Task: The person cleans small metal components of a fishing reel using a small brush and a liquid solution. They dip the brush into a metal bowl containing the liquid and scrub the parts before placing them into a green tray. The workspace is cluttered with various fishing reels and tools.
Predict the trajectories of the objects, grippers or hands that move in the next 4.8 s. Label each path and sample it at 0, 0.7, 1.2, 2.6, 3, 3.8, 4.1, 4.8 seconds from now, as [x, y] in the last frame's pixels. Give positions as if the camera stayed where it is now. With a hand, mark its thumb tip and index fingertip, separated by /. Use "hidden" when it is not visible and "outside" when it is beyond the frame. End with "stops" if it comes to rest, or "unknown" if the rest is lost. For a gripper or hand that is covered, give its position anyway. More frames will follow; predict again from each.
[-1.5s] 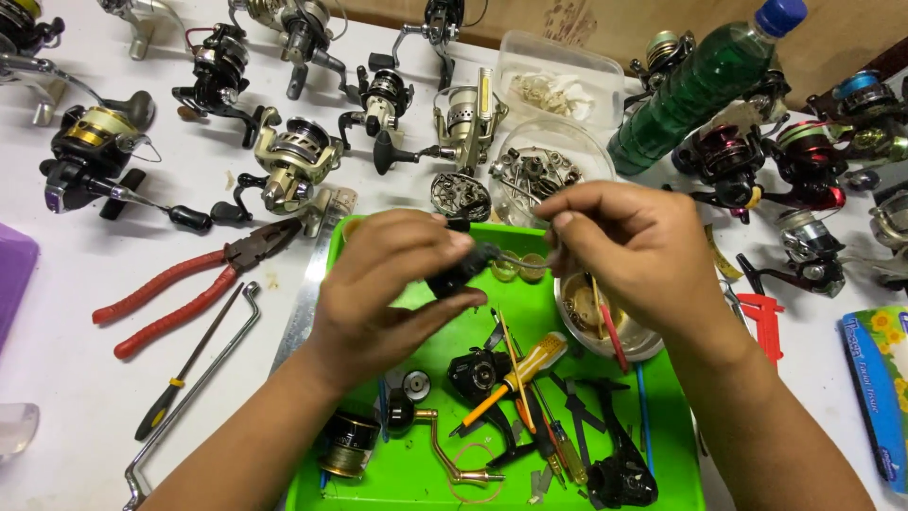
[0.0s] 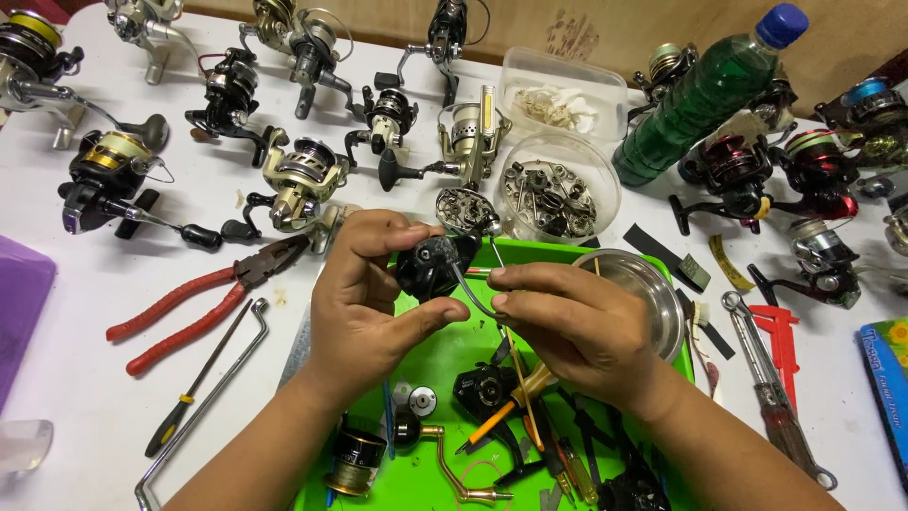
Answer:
black reel rotor with silver bail wire: [434, 267] [455, 294] [479, 310] [478, 314] [480, 322] [443, 305] [434, 301] [433, 303]
left hand: [459, 313]/[417, 240] [471, 350]/[439, 273] [490, 365]/[507, 361] [490, 373]/[469, 325] [450, 370]/[490, 320] [481, 337]/[478, 314] [472, 328]/[468, 311] [474, 333]/[466, 314]
right hand: [506, 319]/[497, 301] [533, 274]/[557, 245] [538, 281]/[565, 230] [535, 287]/[537, 248] [543, 303]/[548, 276] [495, 342]/[487, 326] [515, 287]/[510, 276] [483, 317]/[504, 320]

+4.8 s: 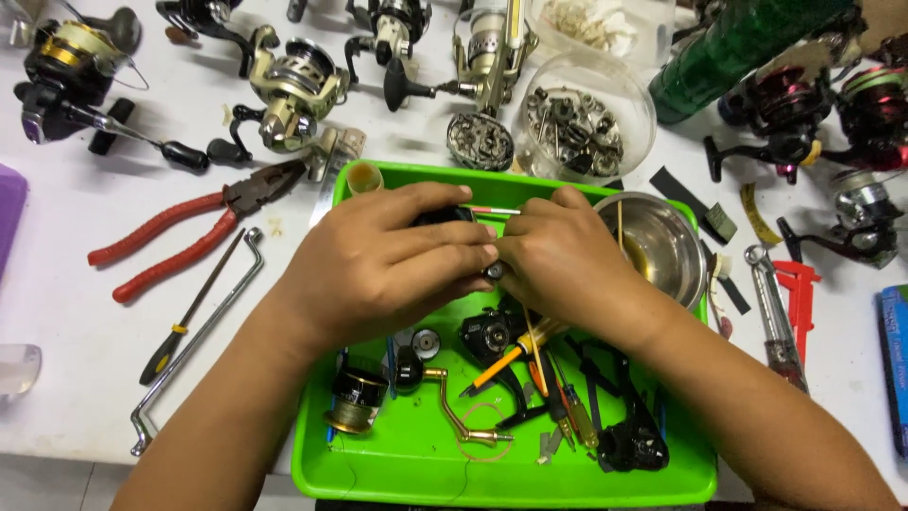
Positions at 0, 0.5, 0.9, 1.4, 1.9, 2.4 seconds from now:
black reel rotor with silver bail wire: [445, 238] [460, 251] [461, 253] [461, 256] [465, 258] [470, 260]
left hand: [490, 274]/[482, 252] [497, 284]/[482, 261] [496, 277]/[490, 263] [499, 281]/[486, 267] [505, 280]/[493, 271] [514, 289]/[501, 274]
right hand: [494, 258]/[516, 263] [524, 284]/[528, 273] [534, 281]/[523, 276] [521, 286]/[529, 289] [526, 288]/[536, 292] [519, 296]/[531, 288]

